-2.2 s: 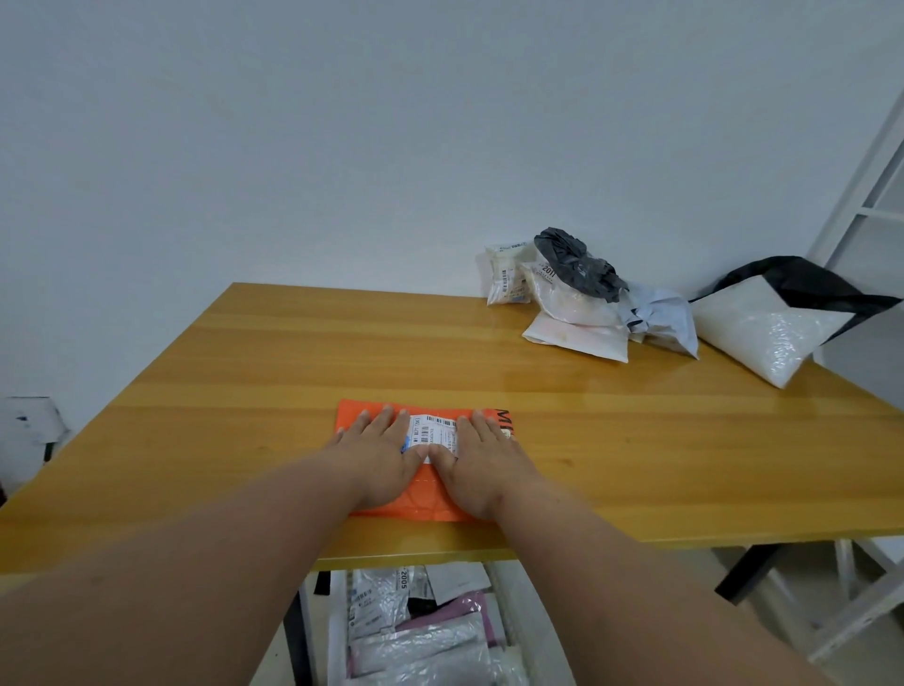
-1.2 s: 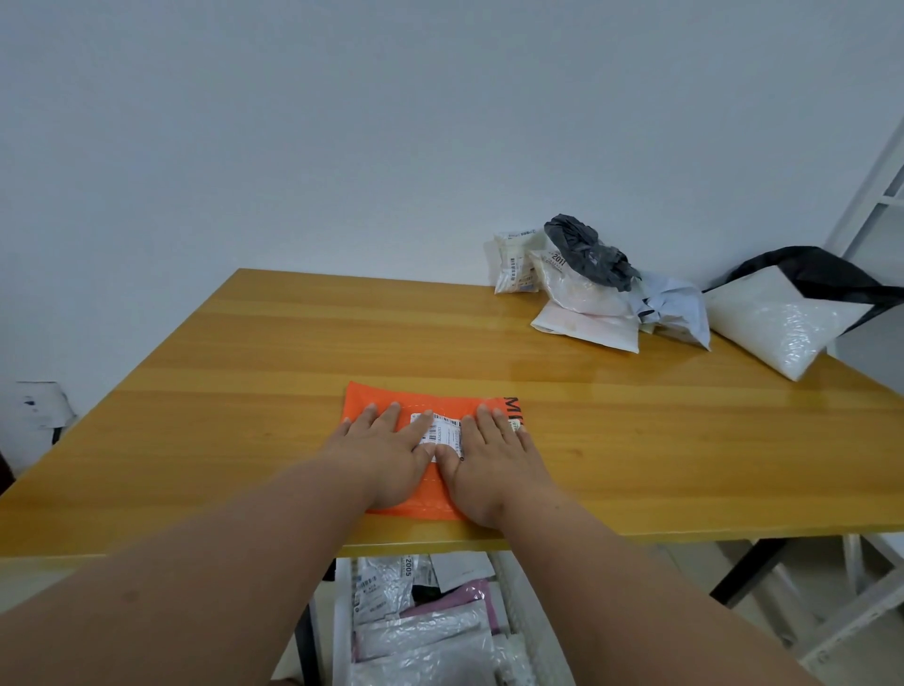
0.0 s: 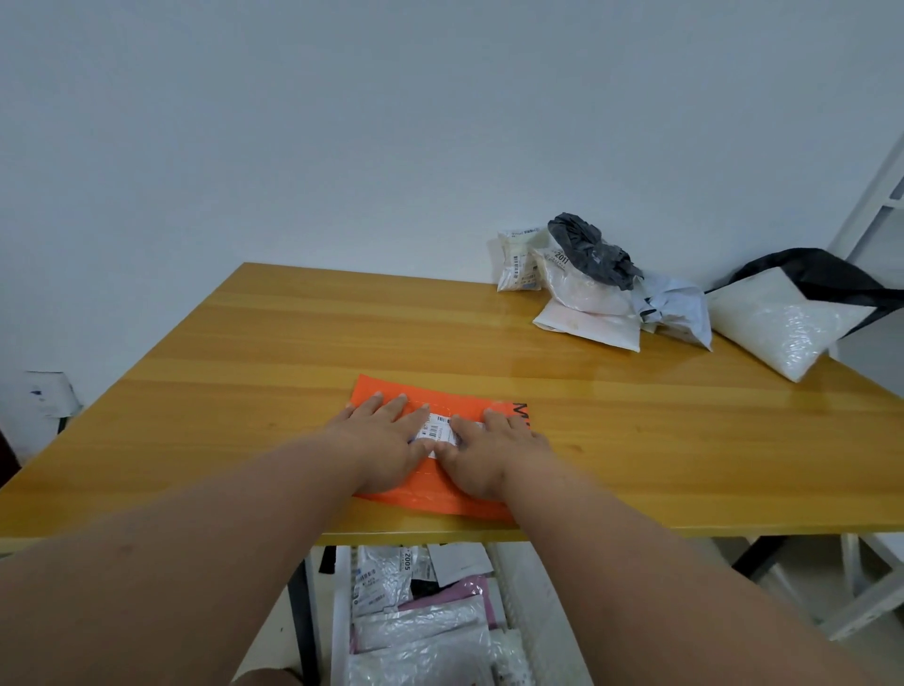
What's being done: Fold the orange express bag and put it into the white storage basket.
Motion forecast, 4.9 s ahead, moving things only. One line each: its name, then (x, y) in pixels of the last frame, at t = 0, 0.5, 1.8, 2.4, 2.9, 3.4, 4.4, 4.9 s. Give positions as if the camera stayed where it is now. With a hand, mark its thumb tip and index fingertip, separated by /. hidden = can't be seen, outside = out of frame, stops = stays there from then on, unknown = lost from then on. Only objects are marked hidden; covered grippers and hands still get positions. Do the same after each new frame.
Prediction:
orange express bag: (436, 448) (420, 455) stops
left hand: (431, 435)/(426, 396) (428, 427)/(412, 386) (408, 409)/(393, 373) (415, 437)/(401, 399) (410, 451)/(399, 403) (410, 451)/(395, 405) (415, 482)/(401, 427) (416, 484)/(399, 430)
right hand: (435, 436)/(456, 414) (426, 447)/(433, 406) (413, 411)/(422, 383) (421, 444)/(434, 427) (420, 462)/(435, 419) (422, 462)/(436, 424) (427, 491)/(432, 447) (426, 487)/(432, 465)

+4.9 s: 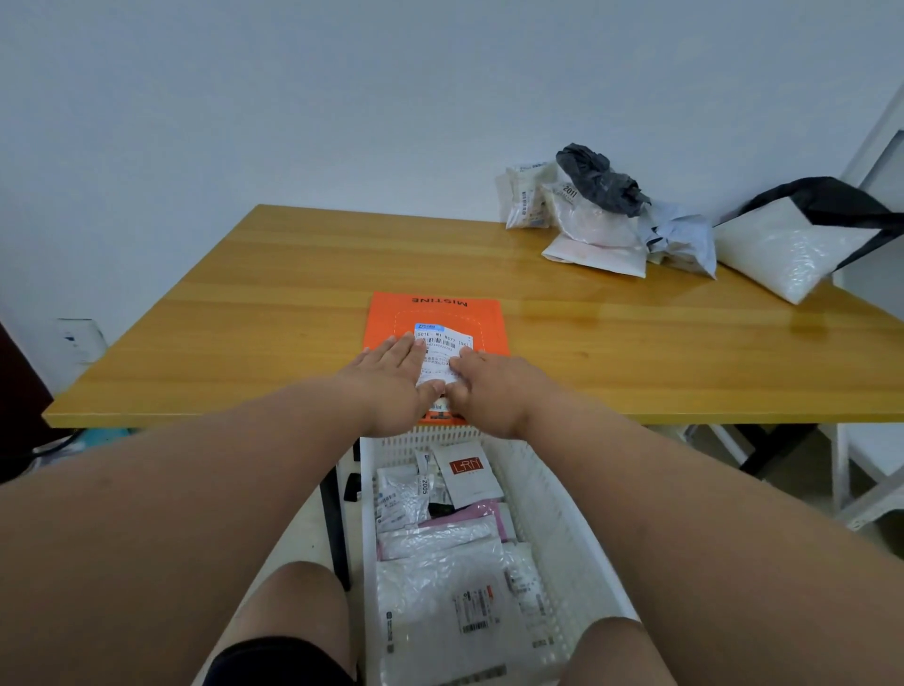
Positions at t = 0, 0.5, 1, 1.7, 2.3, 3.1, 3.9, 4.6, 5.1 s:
orange express bag: (438, 358) (438, 360) (442, 366) (442, 371) (442, 371) (451, 384) (472, 371) (503, 388) (520, 514)
left hand: (439, 379)/(421, 339) (429, 348)/(418, 333) (434, 326)/(423, 310) (441, 331)/(430, 306) (440, 331)/(427, 295) (446, 369)/(435, 341) (414, 386)/(461, 344) (421, 340)/(438, 336) (467, 459)/(429, 466)
right hand: (449, 381)/(452, 368) (440, 352)/(449, 339) (443, 318)/(453, 325) (441, 330)/(447, 316) (443, 331)/(450, 308) (485, 368)/(496, 379) (524, 385)/(510, 371) (584, 360)/(607, 375) (577, 491)/(574, 475)

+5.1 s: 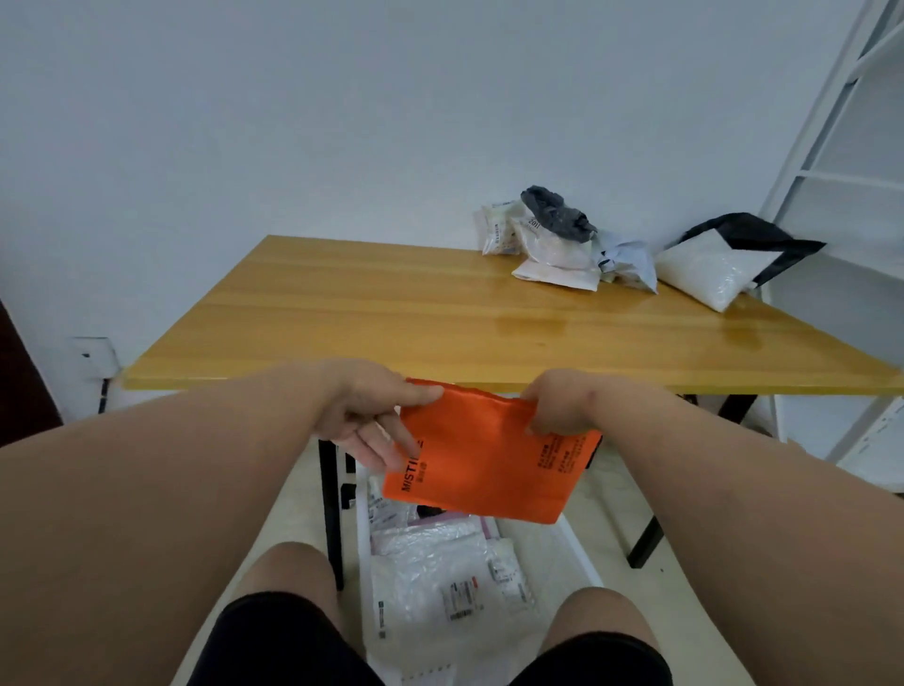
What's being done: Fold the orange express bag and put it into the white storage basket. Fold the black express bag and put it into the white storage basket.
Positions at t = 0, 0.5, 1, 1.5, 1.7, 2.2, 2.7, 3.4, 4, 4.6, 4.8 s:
orange express bag: (487, 453) (456, 493) (442, 505) (444, 462) stops
black express bag: (557, 214) (557, 214) (557, 214) (557, 214) (557, 214) (557, 214) (557, 214) (557, 214) (557, 214) (500, 237) (502, 230)
pale pink express bag: (557, 276) (557, 276) (557, 276) (557, 276) (557, 276) (557, 276) (557, 276) (557, 276) (550, 275) (509, 295) (496, 305)
white bubble mailer marked 2011: (552, 246) (552, 246) (552, 246) (552, 246) (552, 246) (552, 246) (552, 246) (552, 246) (552, 246) (490, 276) (496, 267)
left hand: (444, 395)/(417, 414) (401, 466)/(404, 477) (405, 474)/(406, 488) (425, 449)/(416, 459) (431, 453)/(417, 450) (466, 441)/(454, 441) (482, 297)/(471, 305) (498, 283)/(493, 273) (497, 291)/(488, 283) (466, 327)/(469, 299) (448, 320)/(450, 304)
right hand: (526, 425)/(526, 421) (493, 492)/(491, 489) (505, 501)/(501, 504) (498, 465)/(492, 451) (500, 470)/(498, 472) (491, 443)/(503, 447) (515, 332)/(517, 344) (545, 291)/(541, 287) (552, 293)/(549, 292) (507, 314)/(496, 316) (521, 292)/(524, 300)

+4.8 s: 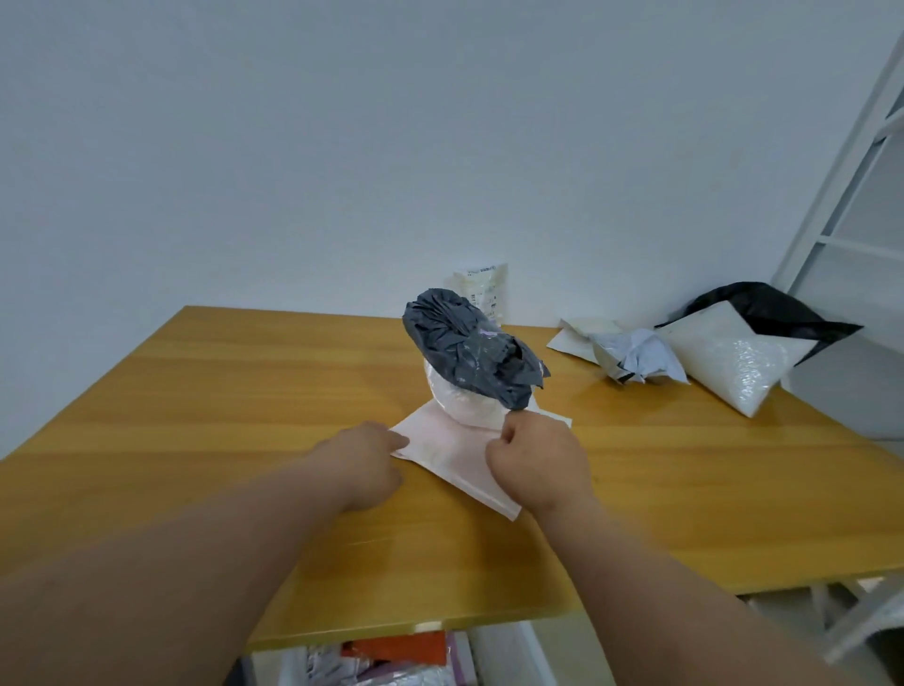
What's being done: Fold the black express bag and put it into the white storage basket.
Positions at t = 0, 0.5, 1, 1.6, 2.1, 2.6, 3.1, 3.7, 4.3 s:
black express bag: (475, 349) (474, 356) (465, 346) (393, 429) (371, 462) (362, 484) (360, 490) (366, 516) (381, 531)
white bubble mailer marked 2011: (466, 402) (483, 366) stops
left hand: (398, 465)/(405, 431) (388, 417)/(384, 383) (408, 359)/(403, 375) (410, 403)/(376, 377) (361, 447)/(354, 417) (371, 435)/(375, 439) (355, 421)/(356, 413) (364, 500)/(368, 477) (387, 502)/(365, 451)
right hand: (503, 438)/(507, 451) (450, 423)/(488, 333) (475, 401)/(499, 323) (416, 429)/(395, 421) (409, 424)/(393, 424) (408, 420)/(410, 421) (402, 430)/(418, 429) (400, 457)/(410, 447) (440, 467)/(465, 450)

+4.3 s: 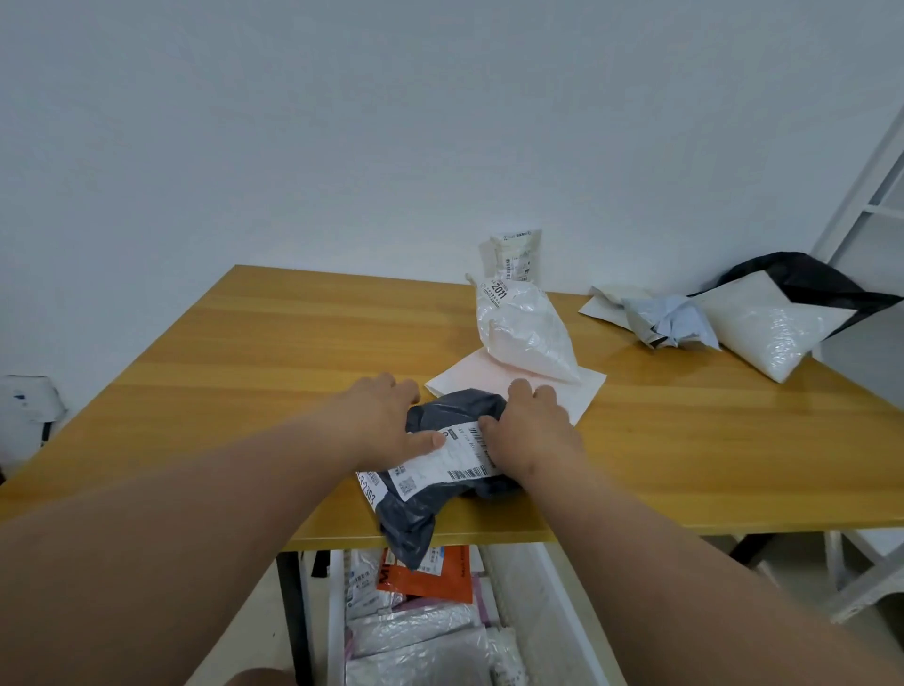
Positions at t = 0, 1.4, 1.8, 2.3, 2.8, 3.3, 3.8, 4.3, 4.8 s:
black express bag: (435, 463) (419, 477) (432, 477) stops
left hand: (444, 435)/(419, 393) (420, 459)/(413, 458) (432, 440)/(425, 408) (429, 445)/(424, 414) (428, 444)/(424, 412) (429, 445)/(424, 413) (428, 444)/(424, 413) (428, 456)/(411, 435) (429, 458)/(414, 425)
right hand: (489, 409)/(510, 396) (451, 437)/(461, 426) (444, 434)/(446, 407) (440, 446)/(440, 416) (439, 446)/(442, 414) (442, 447)/(444, 414) (441, 447)/(442, 415) (443, 451)/(456, 433) (443, 455)/(451, 421)

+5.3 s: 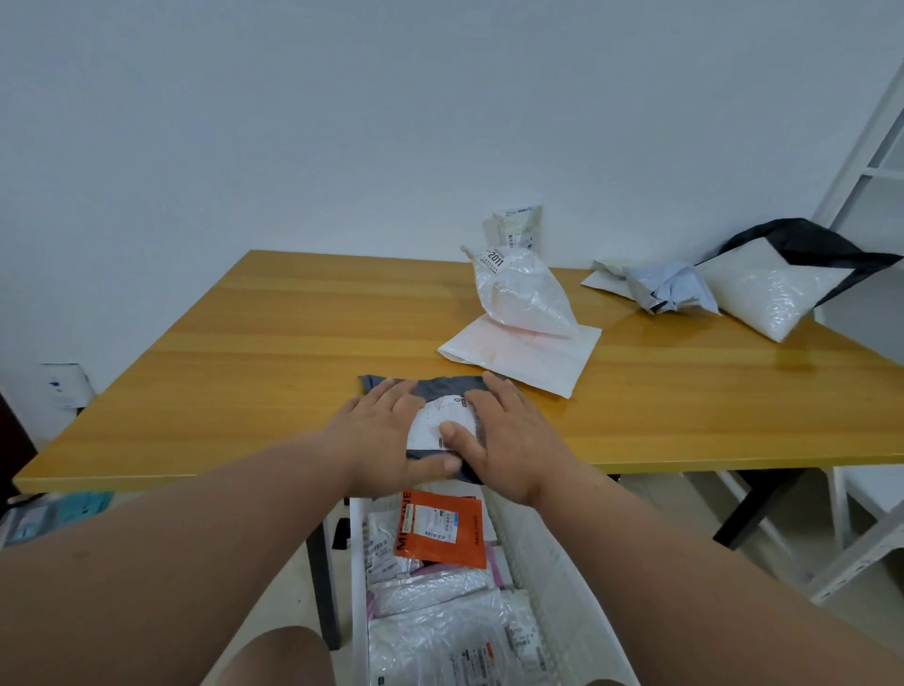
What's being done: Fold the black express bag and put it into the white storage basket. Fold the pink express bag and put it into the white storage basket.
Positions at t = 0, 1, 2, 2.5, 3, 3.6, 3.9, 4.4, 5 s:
black express bag: (442, 426) (461, 604) (431, 513) stops
pale pink express bag: (523, 352) (523, 352) (523, 352) (523, 352) (520, 359) (503, 373) (507, 381) (505, 381) (509, 391)
left hand: (464, 462)/(423, 395) (426, 570)/(397, 560) (460, 570)/(450, 534) (500, 440)/(470, 456) (481, 358)/(483, 328) (488, 388)/(478, 355) (491, 362)/(481, 352) (487, 368)/(483, 345) (488, 373)/(490, 345)
right hand: (443, 422)/(466, 391) (509, 564)/(530, 564) (472, 576)/(479, 558) (529, 384)/(527, 382) (503, 374)/(521, 390) (497, 384)/(507, 358) (502, 362)/(513, 364) (495, 370)/(503, 346) (500, 367)/(504, 355)

